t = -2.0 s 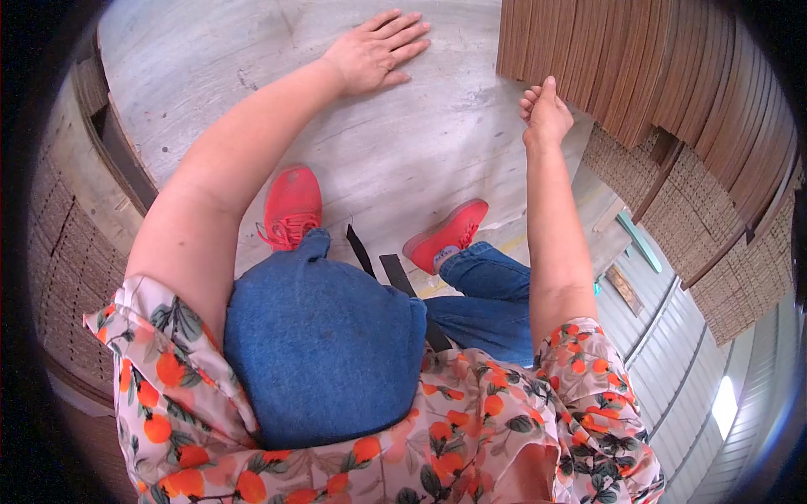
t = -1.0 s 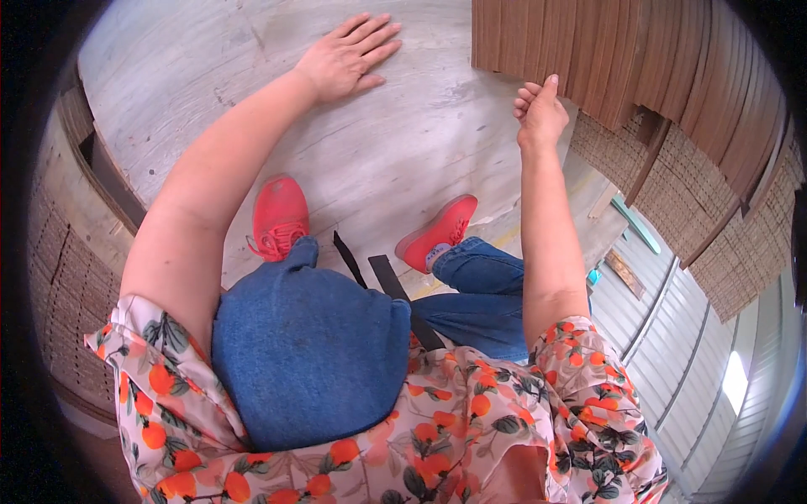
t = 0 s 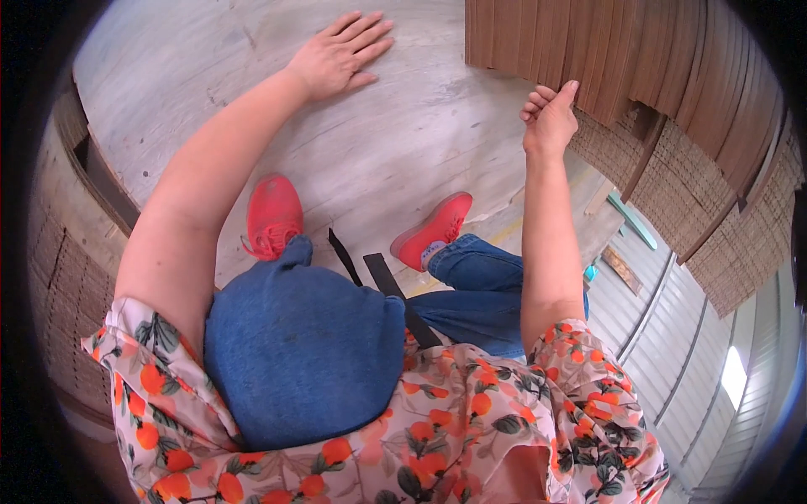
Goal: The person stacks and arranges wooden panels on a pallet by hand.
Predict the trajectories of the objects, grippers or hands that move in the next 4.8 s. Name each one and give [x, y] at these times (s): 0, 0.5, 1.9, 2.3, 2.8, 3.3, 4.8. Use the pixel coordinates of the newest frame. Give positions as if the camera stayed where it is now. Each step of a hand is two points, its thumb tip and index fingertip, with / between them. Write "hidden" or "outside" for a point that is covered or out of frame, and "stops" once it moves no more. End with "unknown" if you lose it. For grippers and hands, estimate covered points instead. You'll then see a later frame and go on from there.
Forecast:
right hand: [575, 83]/[539, 92] [591, 99]/[551, 103] [474, 62]/[469, 68] [483, 63]/[473, 73] [499, 65]/[486, 76] [502, 65]/[489, 77] [533, 72]/[511, 82]

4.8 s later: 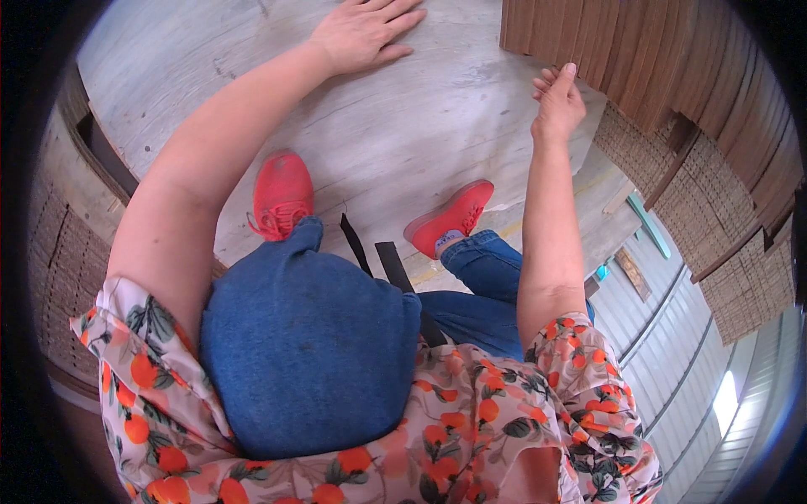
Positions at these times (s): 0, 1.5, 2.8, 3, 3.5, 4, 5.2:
bunch of brown wooden panels: [643, 50] [643, 50] [643, 50] [643, 50] [643, 50] [650, 35] [656, 35]
right hand: [571, 66]/[547, 73] [601, 83]/[574, 84] [641, 119]/[619, 115] [638, 120]/[618, 116] [632, 127]/[613, 110] [633, 131]/[618, 119] [619, 131]/[597, 103]

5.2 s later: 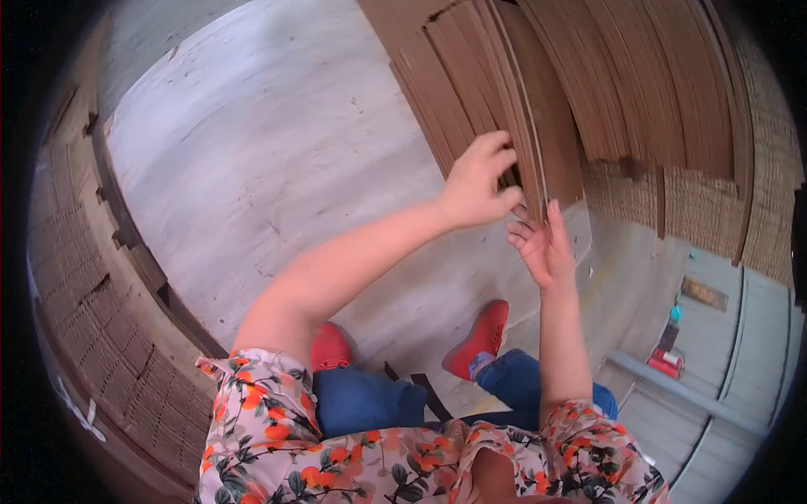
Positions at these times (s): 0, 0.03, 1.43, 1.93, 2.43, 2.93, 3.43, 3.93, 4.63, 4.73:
bunch of brown wooden panels: [530, 103] [530, 106] [519, 94] [515, 60] stops
left hand: [512, 188]/[524, 154] [518, 188]/[525, 150] [542, 163]/[520, 162] [491, 197]/[458, 188] [274, 116]/[261, 107] [209, 133]/[187, 117] [206, 134]/[181, 120] stops
right hand: [560, 206]/[532, 195] [559, 205]/[531, 196] [569, 170]/[556, 157] [576, 172]/[571, 170] [498, 105]/[500, 79] [382, 83]/[383, 60] [392, 69]/[391, 52] stops

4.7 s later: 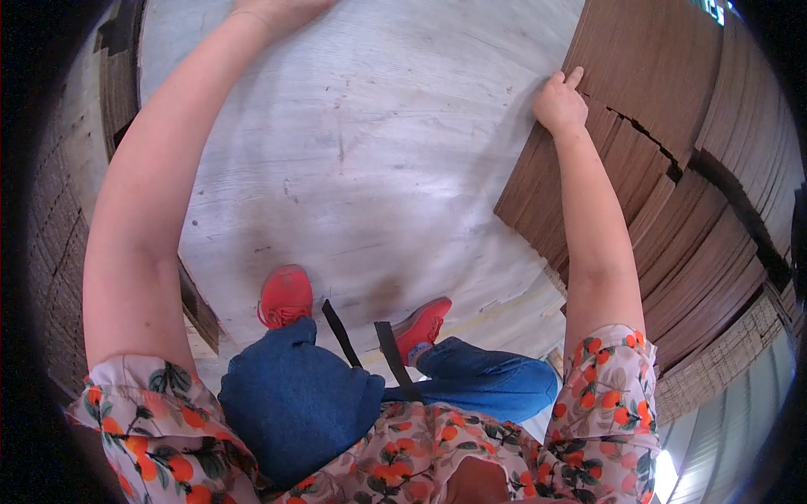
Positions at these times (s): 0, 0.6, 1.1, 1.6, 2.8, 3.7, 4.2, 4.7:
right hand: [550, 96]/[561, 81] [554, 105]/[567, 88] [559, 106]/[570, 91] [559, 110]/[579, 97] [576, 109]/[596, 100] [585, 111]/[607, 101] [600, 119]/[622, 107] [604, 120]/[628, 111]

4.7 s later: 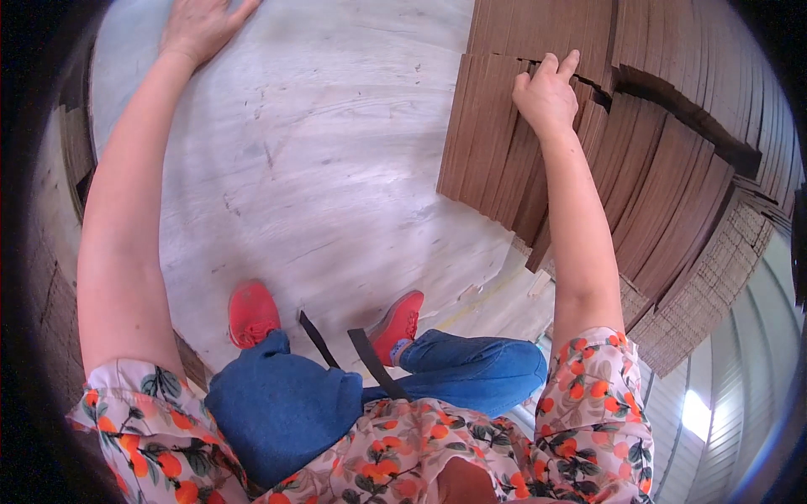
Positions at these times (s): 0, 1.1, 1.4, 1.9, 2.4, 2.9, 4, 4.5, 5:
bunch of brown wooden panels: [589, 141] [589, 141] [589, 141] [572, 183] [555, 172] [547, 170] [582, 219] [575, 212] [610, 270]
left hand: outside outside [316, 22]/[276, 4] [547, 144]/[512, 112] [555, 124]/[511, 81] [556, 138]/[506, 106] [595, 183]/[577, 161] [612, 196]/[595, 169] [684, 240]/[674, 179]
right hand: [528, 77]/[553, 62] [541, 190]/[543, 185] [515, 260]/[499, 262] [532, 211]/[504, 193] [531, 192]/[496, 184] [520, 205]/[491, 179] [563, 230]/[552, 213] [564, 223]/[558, 211] [643, 245]/[641, 215]

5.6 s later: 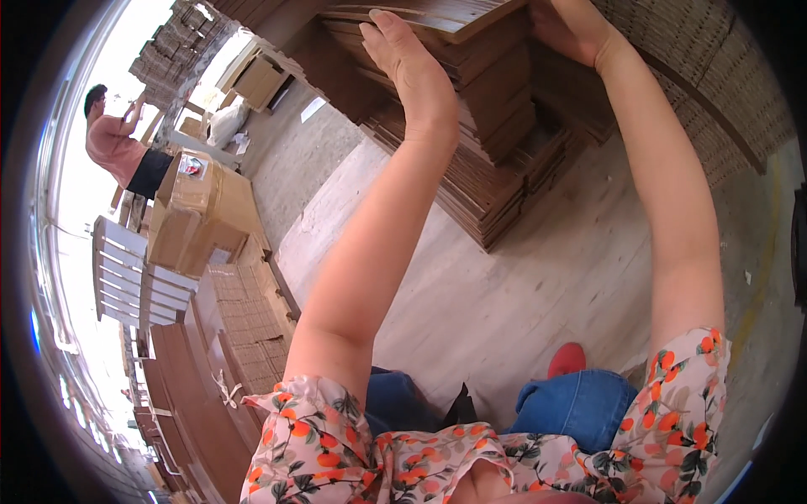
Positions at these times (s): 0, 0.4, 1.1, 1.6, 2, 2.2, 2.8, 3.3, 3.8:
bunch of brown wooden panels: [565, 94] [565, 94] [565, 94] [585, 99] [636, 101] [617, 79] [590, 83] hidden hidden
left hand: [381, 19]/[379, 33] [424, 10]/[380, 19] [366, 140]/[374, 140] [377, 147]/[390, 145] [381, 150]/[394, 147] [379, 147]/[392, 146] [338, 150]/[352, 147] [369, 388]/[372, 371] [324, 405]/[322, 386]
right hand: outside outside [669, 96]/[675, 94] [611, 102]/[603, 107] [657, 111]/[649, 109] [642, 91]/[632, 93] [675, 114]/[672, 116] [589, 280]/[590, 233] [656, 296]/[659, 286]

